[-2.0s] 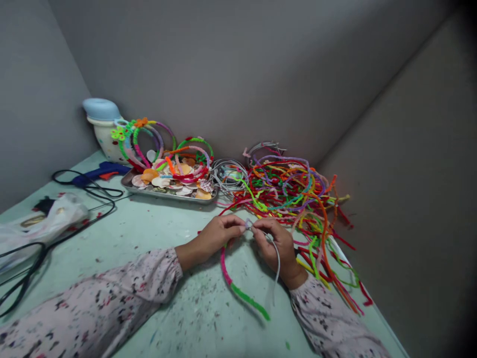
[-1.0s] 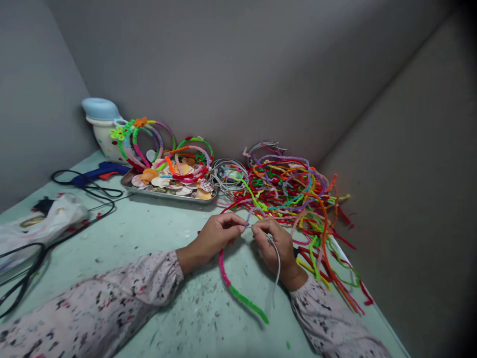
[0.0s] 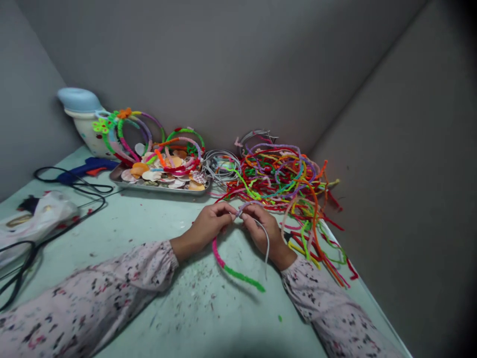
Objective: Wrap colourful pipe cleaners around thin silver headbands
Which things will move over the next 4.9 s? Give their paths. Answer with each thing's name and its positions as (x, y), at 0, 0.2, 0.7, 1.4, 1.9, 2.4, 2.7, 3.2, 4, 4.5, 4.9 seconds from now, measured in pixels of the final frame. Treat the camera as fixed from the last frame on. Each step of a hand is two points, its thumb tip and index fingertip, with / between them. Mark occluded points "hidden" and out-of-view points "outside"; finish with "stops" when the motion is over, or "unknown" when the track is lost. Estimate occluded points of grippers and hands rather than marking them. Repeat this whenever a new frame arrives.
silver headband partly wrapped in green and pink: (215, 251) (215, 254) (213, 252) (214, 255) (213, 256) (212, 254) (212, 253) (208, 255) (203, 252) stops
lavender pipe cleaner: (255, 203) (258, 208) (275, 205) (277, 214) (282, 250) (273, 268) (266, 269) (256, 274) (248, 262) (243, 260) (243, 261)
left hand: (236, 218)/(237, 216) (237, 219)/(238, 218) (237, 213)/(233, 222) (239, 217)/(235, 226) (236, 215)/(232, 225) stops
right hand: (244, 217)/(240, 215) (246, 219)/(240, 217) (245, 221)/(235, 220) (242, 222)/(238, 217) (238, 225)/(236, 215) (238, 223)/(234, 213) (239, 222)/(236, 219) (241, 223)/(237, 223) (242, 226)/(236, 224) (243, 228)/(233, 226) (241, 220)/(237, 218)

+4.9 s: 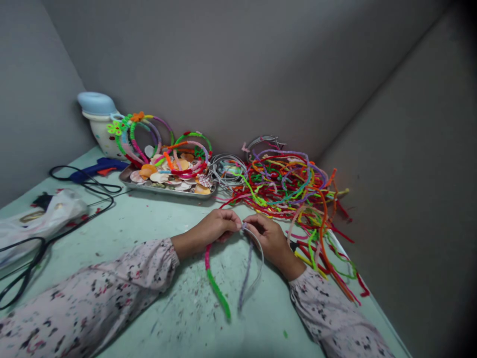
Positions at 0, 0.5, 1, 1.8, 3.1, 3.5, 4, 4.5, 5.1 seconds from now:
lavender pipe cleaner: (248, 268) (249, 263) (256, 258) (259, 248) (284, 231) (284, 233) (285, 234) (284, 232) (284, 222)
right hand: (247, 225)/(243, 223) (249, 223)/(246, 217) (252, 221)/(251, 214) (268, 210)/(267, 203) (248, 221)/(245, 223) (247, 222)/(243, 222) (247, 222)/(245, 225) (246, 225)/(242, 226) (247, 224)/(243, 222)

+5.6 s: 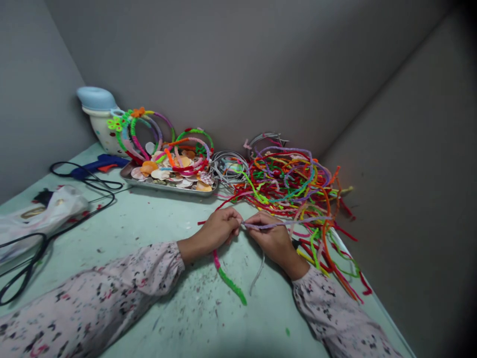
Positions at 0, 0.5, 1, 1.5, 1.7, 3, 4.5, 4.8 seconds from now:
lavender pipe cleaner: (288, 223) (284, 253) (285, 234) (287, 237) (287, 241) (271, 279) (280, 256) (275, 265)

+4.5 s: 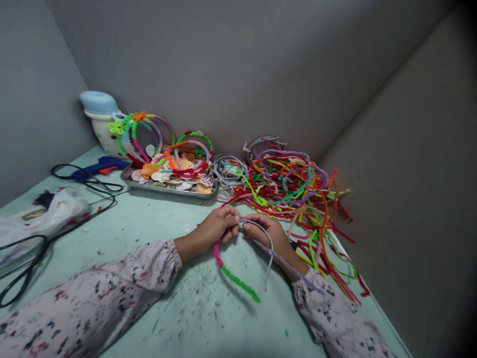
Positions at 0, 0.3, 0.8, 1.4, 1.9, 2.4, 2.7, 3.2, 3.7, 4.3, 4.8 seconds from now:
lavender pipe cleaner: (279, 258) (274, 267) (270, 271) (269, 273) (269, 271) (270, 269) (266, 271) (268, 232) (257, 210) (254, 212) (255, 205)
left hand: (243, 218)/(240, 221) (244, 220)/(242, 223) (244, 221)/(241, 225) (244, 223)/(241, 225) (244, 226)/(242, 227) (245, 225)/(244, 227) (245, 225)/(247, 228) (237, 214)/(241, 213) (242, 217)/(245, 216) stops
right hand: (245, 226)/(243, 221) (246, 226)/(244, 223) (249, 228)/(244, 226) (252, 229)/(244, 225) (252, 230)/(244, 227) (253, 225)/(248, 220) (254, 222)/(249, 219) (279, 214)/(277, 207) (257, 224)/(255, 219) (255, 225)/(251, 221) (256, 224)/(250, 217)

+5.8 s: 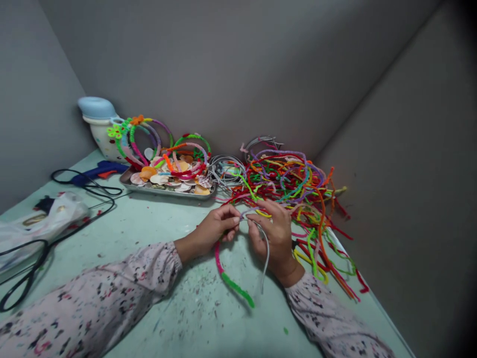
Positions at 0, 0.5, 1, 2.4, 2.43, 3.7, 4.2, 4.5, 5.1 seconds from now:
lavender pipe cleaner: (253, 210) (253, 203) (255, 207) (263, 201) (264, 201) (262, 189) (252, 189) (262, 268) (263, 271)
left hand: (244, 219)/(240, 218) (245, 220)/(242, 217) (244, 221)/(241, 218) (244, 215)/(238, 224) (244, 216)/(238, 224) (244, 217)/(239, 228) stops
right hand: (253, 223)/(248, 217) (255, 219)/(253, 218) (254, 219)/(252, 222) (253, 221)/(249, 221) (253, 221)/(249, 221) (253, 221)/(249, 219) (251, 222)/(248, 218) (242, 231)/(244, 215) (247, 227)/(242, 218)

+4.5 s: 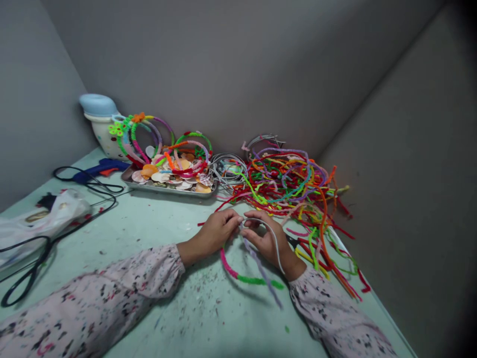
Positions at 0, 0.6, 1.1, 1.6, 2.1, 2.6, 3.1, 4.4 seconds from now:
silver headband partly wrapped in green and pink: (224, 260) (226, 261) (222, 259) (218, 259) (219, 258) (216, 255) (211, 253) (215, 259)
lavender pipe cleaner: (262, 268) (263, 272) (257, 267) (255, 261) (257, 263) (265, 267) stops
left hand: (242, 217)/(240, 228) (244, 221)/(242, 228) (242, 223)/(241, 223) (246, 224)/(242, 224) (246, 222)/(241, 222) (245, 224)/(241, 225) stops
right hand: (242, 231)/(245, 216) (247, 227)/(243, 218) (248, 226)/(243, 219) (250, 226)/(244, 224) (246, 226)/(243, 224) (249, 228)/(244, 228) (249, 230)/(243, 229) (253, 227)/(247, 223)

